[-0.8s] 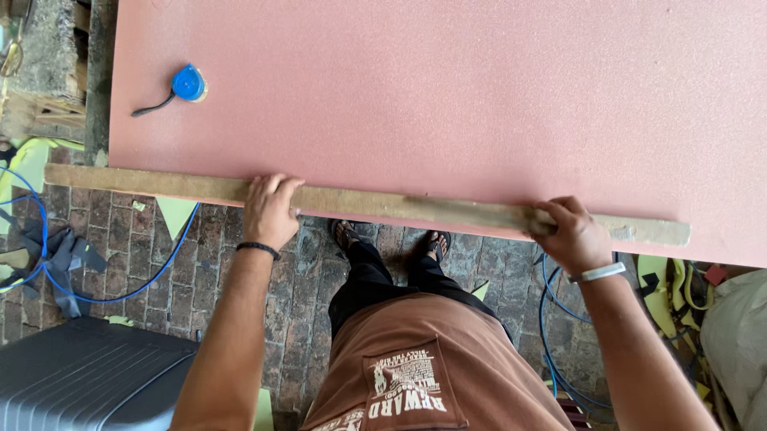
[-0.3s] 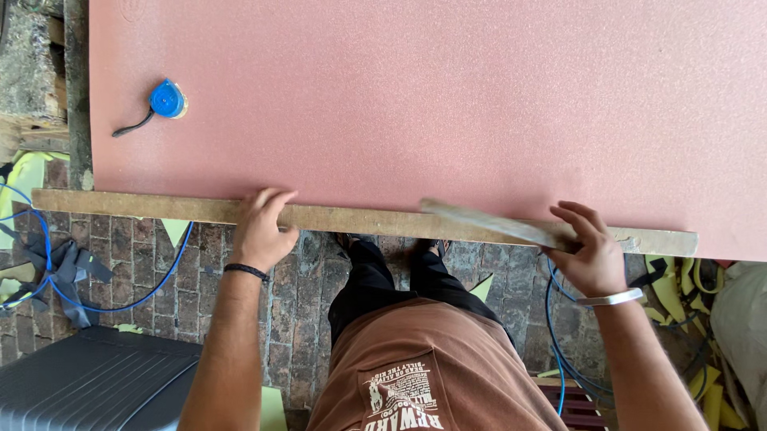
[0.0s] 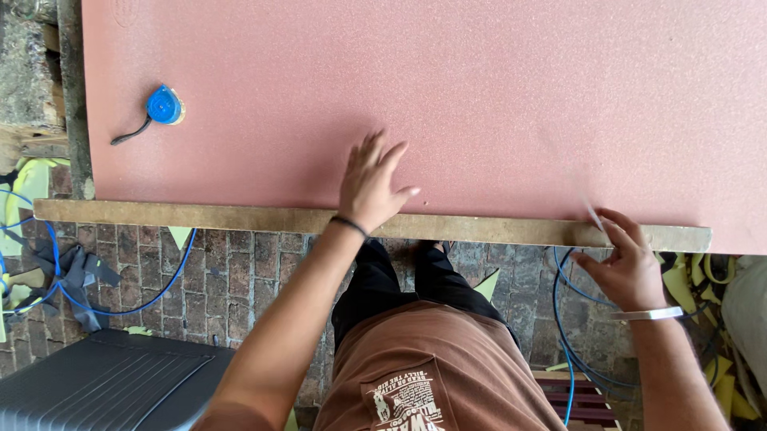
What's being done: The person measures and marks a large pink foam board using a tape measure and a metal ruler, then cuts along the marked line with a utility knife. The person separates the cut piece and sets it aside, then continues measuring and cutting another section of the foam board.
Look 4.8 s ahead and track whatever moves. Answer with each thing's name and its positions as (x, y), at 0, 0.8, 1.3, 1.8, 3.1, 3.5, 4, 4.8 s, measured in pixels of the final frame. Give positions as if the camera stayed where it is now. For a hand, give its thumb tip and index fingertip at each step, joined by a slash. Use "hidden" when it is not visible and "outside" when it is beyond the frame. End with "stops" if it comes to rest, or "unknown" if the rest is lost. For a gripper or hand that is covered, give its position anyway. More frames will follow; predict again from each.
long wooden straightedge: (373, 224) (363, 226) (324, 259) (280, 249) (293, 248) (292, 249) (297, 246) (280, 243)
long flat metal blade: (581, 198) (535, 212) (332, 155) (264, 106) (265, 107) (269, 105) (253, 120) (338, 178)
left hand: (415, 192)/(399, 143) (409, 184)/(394, 132) (206, 243)/(154, 270) (201, 236)/(145, 257) (206, 235)/(149, 254) (207, 234)/(153, 253) (237, 250)/(184, 248) (246, 237)/(234, 260)
right hand: (578, 254)/(591, 218) (571, 247)/(583, 215) (392, 197)/(395, 184) (309, 155)/(318, 151) (312, 154)/(319, 150) (317, 151)/(324, 150) (305, 167)/(312, 162) (380, 224)/(402, 204)

